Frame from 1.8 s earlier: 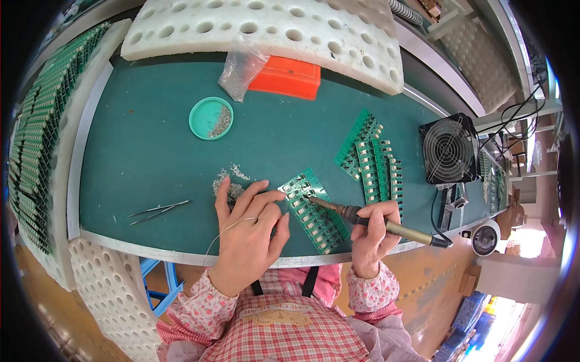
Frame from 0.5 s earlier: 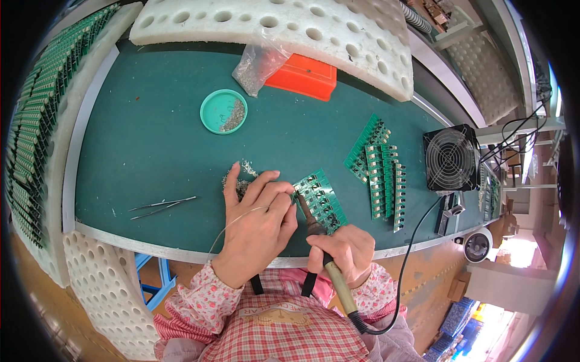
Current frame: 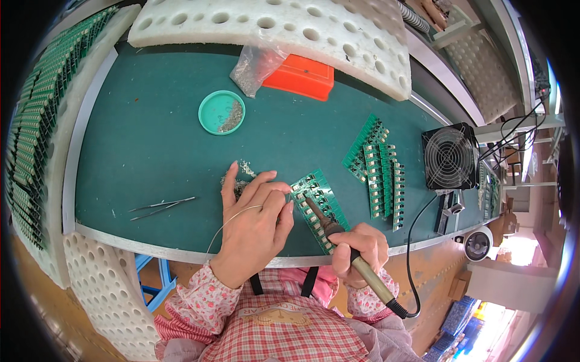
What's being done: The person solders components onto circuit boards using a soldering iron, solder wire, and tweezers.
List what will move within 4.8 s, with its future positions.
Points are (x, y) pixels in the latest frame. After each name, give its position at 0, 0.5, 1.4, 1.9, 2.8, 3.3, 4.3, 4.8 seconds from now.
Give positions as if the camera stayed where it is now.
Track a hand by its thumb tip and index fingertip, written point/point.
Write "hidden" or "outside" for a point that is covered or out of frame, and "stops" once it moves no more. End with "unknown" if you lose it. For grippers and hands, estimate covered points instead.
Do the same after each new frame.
soldering iron: (346, 247) (344, 242) (365, 221) (368, 223) (354, 231) (385, 252) (370, 259) (379, 257)
solder wire: (242, 211) (240, 210) (278, 215) (294, 189) (291, 194) (284, 195) (290, 197) (290, 197)
green circuit board panel: (320, 206) (318, 207) (333, 198) (334, 197) (321, 206) (315, 210) stops
left hand: (283, 205)/(284, 201) (281, 203)/(277, 205) (315, 214)/(313, 200) (314, 209)/(312, 193) (309, 217)/(300, 219) (301, 219)/(293, 222) (307, 222)/(298, 224) (307, 223)/(297, 225)
right hand: (330, 238)/(336, 235) (328, 233)/(335, 228) (320, 229)/(369, 205) (319, 232)/(373, 209) (327, 236)/(357, 216) (376, 246)/(378, 241) (347, 246)/(353, 243) (356, 246)/(362, 245)

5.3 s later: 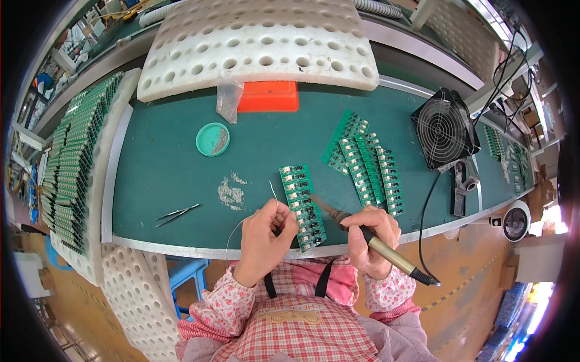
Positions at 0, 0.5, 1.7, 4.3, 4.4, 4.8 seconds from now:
soldering iron: (365, 235) (348, 221) (345, 220) (340, 227) (339, 227) (327, 223)
solder wire: (275, 196) (264, 197) (260, 196) (259, 193) (258, 193) (252, 193)
green circuit board panel: (303, 206) (300, 202) (297, 201) (304, 200) (303, 199) (297, 194)
left hand: (293, 217)/(286, 220) (286, 212)/(283, 217) (280, 208)/(280, 211) (281, 204)/(281, 205) (281, 204)/(281, 204) (274, 201)/(276, 199)
right hand: (346, 226)/(349, 221) (332, 224)/(340, 208) (322, 229)/(336, 206) (307, 240)/(333, 214) (306, 240)/(333, 212) (290, 239)/(326, 209)

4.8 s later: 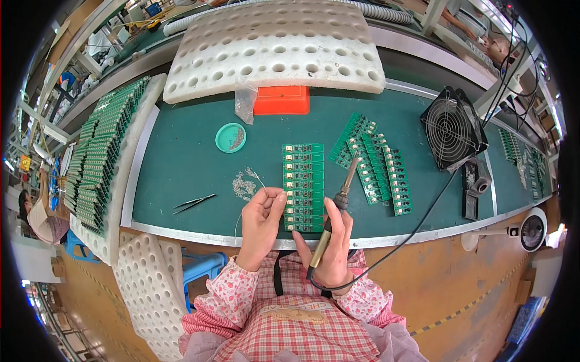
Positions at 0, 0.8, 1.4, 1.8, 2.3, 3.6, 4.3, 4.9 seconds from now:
soldering iron: (333, 217) (335, 220) (346, 228) (410, 192) (433, 207) (308, 209) (302, 211) (317, 224)
solder wire: (264, 186) (257, 183) (187, 194) (151, 199) (172, 209) (238, 225) (244, 222) (221, 215)
metal tweezers: (194, 203) (194, 203) (194, 203) (194, 203) (196, 200) (250, 233) (254, 227) (232, 211)
green circuit board panel: (304, 187) (299, 185) (176, 169) (171, 169) stops
green circuit board panel: (399, 181) (399, 181) (399, 181) (399, 181) (409, 179) (298, 214) stops
left hand: (283, 195)/(287, 194) (280, 193)/(283, 193) (159, 173)/(161, 174) (180, 198)/(173, 187) (195, 208)/(192, 201) (264, 242)/(267, 226) (264, 238)/(269, 224) (249, 218)/(247, 208)
right hand: (297, 233)/(330, 201) (309, 234)/(329, 204) (321, 237)/(341, 208) (388, 204)/(410, 175) (426, 210)/(429, 194) (284, 218)/(291, 214) (281, 216)/(288, 213) (296, 240)/(303, 215)

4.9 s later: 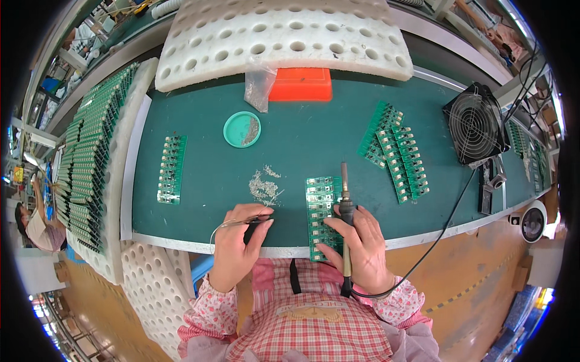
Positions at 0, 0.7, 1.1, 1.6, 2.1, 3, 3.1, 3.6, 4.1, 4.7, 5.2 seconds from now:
soldering iron: (346, 226) (347, 221) (346, 222) (345, 222) (353, 221) (380, 237) (382, 237) (385, 220) (380, 215) (378, 216) (365, 222)
solder wire: (237, 223) (243, 222) (244, 223) (245, 223) (264, 209) (272, 204) stops
metal tweezers: (255, 221) (261, 218) (262, 218) (261, 218) (277, 207) (281, 204) (280, 205) stops
left hand: (270, 223)/(267, 212) (274, 216)/(271, 210) (275, 217)/(272, 211) (275, 217)/(273, 212) (292, 207)/(288, 203) (296, 202)/(292, 197) stops
right hand: (322, 243)/(331, 218) (323, 242)/(329, 216) (323, 242)/(328, 217) (323, 242)/(328, 217) (333, 243)/(338, 217) (362, 237)/(375, 226) (365, 239)/(376, 226) (378, 229)/(379, 211) (373, 226)/(374, 208) (371, 220)/(370, 208) (343, 217)/(349, 211)

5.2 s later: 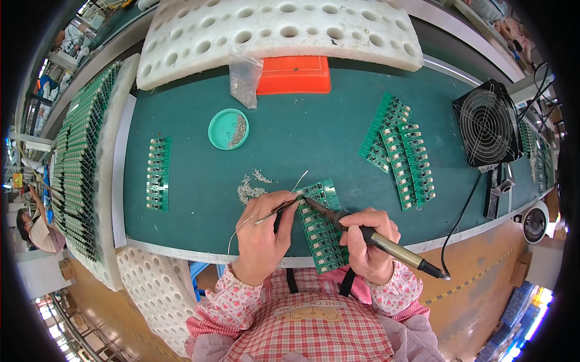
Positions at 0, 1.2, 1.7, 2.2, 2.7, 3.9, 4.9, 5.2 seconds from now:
soldering iron: (364, 233) (365, 238) (371, 232) (361, 231) (359, 231) (379, 230) (389, 240) (389, 241)
solder wire: (266, 211) (263, 211) (256, 212) (263, 213) (262, 213) (236, 218) (231, 222) (232, 223)
metal tweezers: (278, 209) (276, 209) (272, 207) (276, 210) (276, 211) (252, 211) (244, 216) (248, 216)
left hand: (291, 203)/(287, 201) (290, 206)/(288, 200) (284, 204)/(285, 197) (289, 207)/(289, 198) (287, 205)/(289, 198) (266, 210)/(264, 206) (258, 213)/(258, 209) (261, 213)/(256, 217)
right hand: (341, 227)/(347, 221) (345, 231)/(350, 226) (354, 227)/(356, 221) (338, 229)/(343, 220) (336, 229)/(342, 221) (363, 223)/(366, 215) (386, 236)/(382, 228) (386, 238)/(382, 230)

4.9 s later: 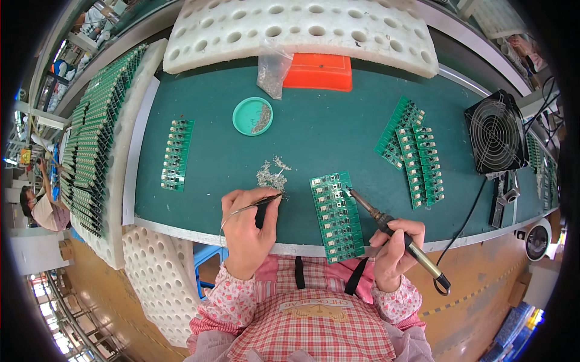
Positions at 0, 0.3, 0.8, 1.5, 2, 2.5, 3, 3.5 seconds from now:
solder wire: (246, 207) (247, 207) (248, 209) (251, 206) (281, 207) stops
metal tweezers: (260, 202) (263, 202) (263, 204) (267, 200) (293, 203) stops
left hand: (273, 200)/(274, 196) (276, 200)/(272, 203) (276, 201)/(275, 200) (281, 200)/(279, 196) (309, 204)/(305, 199) stops

